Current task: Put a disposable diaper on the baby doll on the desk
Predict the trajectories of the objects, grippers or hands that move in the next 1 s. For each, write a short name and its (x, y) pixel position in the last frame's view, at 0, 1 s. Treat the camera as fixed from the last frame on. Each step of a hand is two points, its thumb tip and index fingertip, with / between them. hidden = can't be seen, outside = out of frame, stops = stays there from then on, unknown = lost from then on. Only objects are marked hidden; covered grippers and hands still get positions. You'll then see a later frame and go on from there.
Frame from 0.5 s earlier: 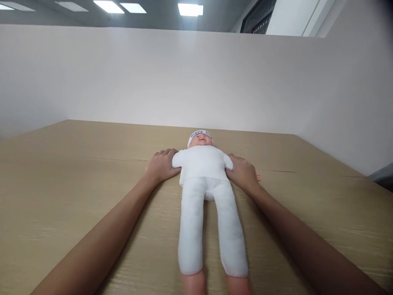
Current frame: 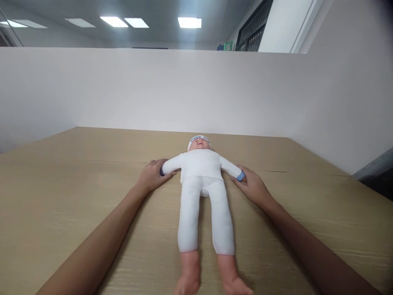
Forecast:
left hand: (175, 172)/(171, 162) (167, 170)/(163, 161)

